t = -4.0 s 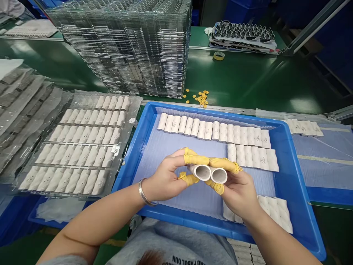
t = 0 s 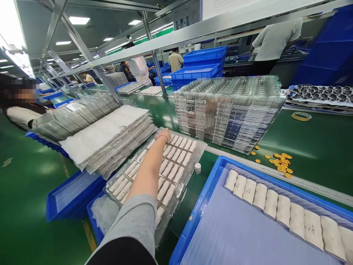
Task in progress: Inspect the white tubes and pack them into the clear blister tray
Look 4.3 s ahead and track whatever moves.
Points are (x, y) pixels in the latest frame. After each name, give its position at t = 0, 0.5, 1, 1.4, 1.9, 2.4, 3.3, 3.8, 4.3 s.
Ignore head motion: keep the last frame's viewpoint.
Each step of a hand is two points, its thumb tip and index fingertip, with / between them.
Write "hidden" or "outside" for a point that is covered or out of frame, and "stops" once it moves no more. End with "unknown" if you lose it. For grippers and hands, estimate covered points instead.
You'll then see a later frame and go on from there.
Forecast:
left hand: (173, 134)/(169, 130) (240, 211)/(246, 192) outside outside outside outside outside outside outside

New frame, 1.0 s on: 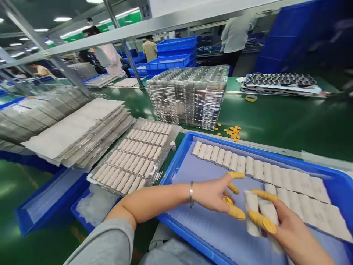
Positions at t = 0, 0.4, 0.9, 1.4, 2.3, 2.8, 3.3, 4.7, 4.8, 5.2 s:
white tube: hidden (236, 192) (231, 192) (226, 189) (237, 193) stops
white tube: hidden (257, 200) (253, 196) (258, 203) (252, 200) (251, 201) (250, 200) stops
left hand: (243, 229)/(244, 179) (243, 199)/(241, 176) (238, 198)/(235, 176) (235, 206)/(234, 172) (237, 201)/(242, 176) (236, 197)/(240, 172) (239, 200)/(240, 174) stops

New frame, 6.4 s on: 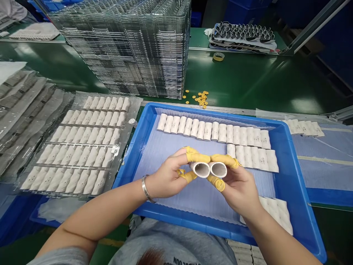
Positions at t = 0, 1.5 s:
left hand: (199, 173)/(210, 162) (194, 165)/(206, 158)

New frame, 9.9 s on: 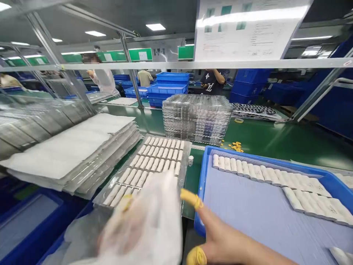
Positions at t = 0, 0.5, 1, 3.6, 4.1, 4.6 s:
thin white foam sheet: hidden (296, 209) (303, 215) (163, 177) (144, 187) (154, 184)
right hand: outside/(174, 200) (335, 201)/(331, 197) outside/(343, 215) (157, 124)/(157, 115) (149, 141)/(149, 134) (161, 141)/(159, 133)

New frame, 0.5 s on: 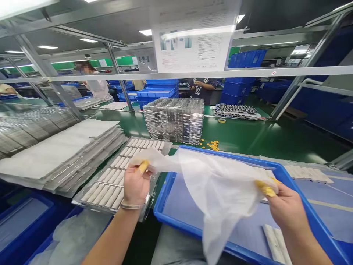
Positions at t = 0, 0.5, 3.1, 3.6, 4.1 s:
thin white foam sheet: (215, 190) (201, 190) (136, 173) (124, 184) (133, 181)
left hand: (148, 159)/(144, 160) (163, 147)/(153, 145) (79, 209)/(78, 206) unknown
right hand: (253, 184)/(255, 181) (196, 236)/(223, 187) (136, 126)/(136, 118) (132, 142)/(132, 136) (142, 142)/(141, 135)

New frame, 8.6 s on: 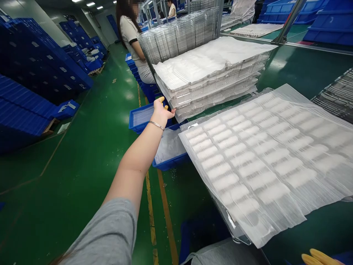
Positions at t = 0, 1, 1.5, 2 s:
left hand: (164, 96)/(163, 101) (164, 106)/(171, 112) (164, 111)/(171, 113) (203, 194)/(205, 180)

